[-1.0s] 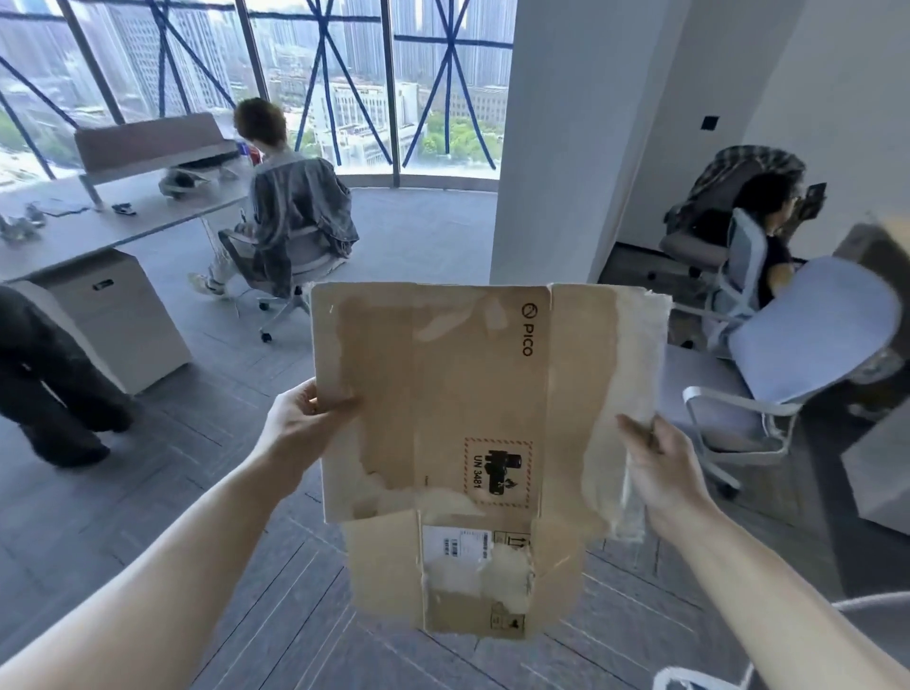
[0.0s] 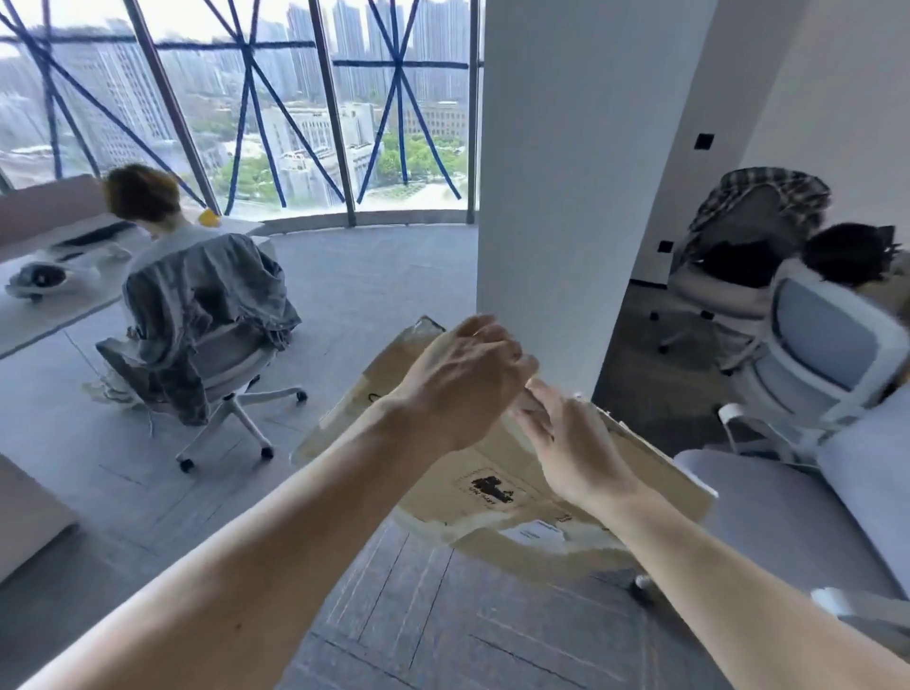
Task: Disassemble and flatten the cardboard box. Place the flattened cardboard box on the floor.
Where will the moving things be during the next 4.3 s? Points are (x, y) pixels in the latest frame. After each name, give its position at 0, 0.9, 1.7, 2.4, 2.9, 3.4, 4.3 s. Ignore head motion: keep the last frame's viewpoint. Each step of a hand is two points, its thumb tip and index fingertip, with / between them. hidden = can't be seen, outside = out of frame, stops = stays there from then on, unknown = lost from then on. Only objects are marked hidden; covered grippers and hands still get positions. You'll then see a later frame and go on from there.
flattened brown PICO cardboard box: (505, 477) (508, 283) (532, 337) (523, 424) (519, 446) (516, 451) (518, 433)
left hand: (501, 386)/(525, 369) (473, 243)/(475, 242) (482, 328)/(487, 330) (490, 406)/(491, 408) (495, 414)/(495, 414) (491, 424)/(495, 412) (511, 432)/(515, 414)
right hand: (516, 409)/(511, 390) (576, 299)/(586, 295) (574, 354)/(574, 347) (553, 422)/(554, 422) (554, 429)/(555, 431) (549, 442)/(554, 427) (520, 440)/(534, 421)

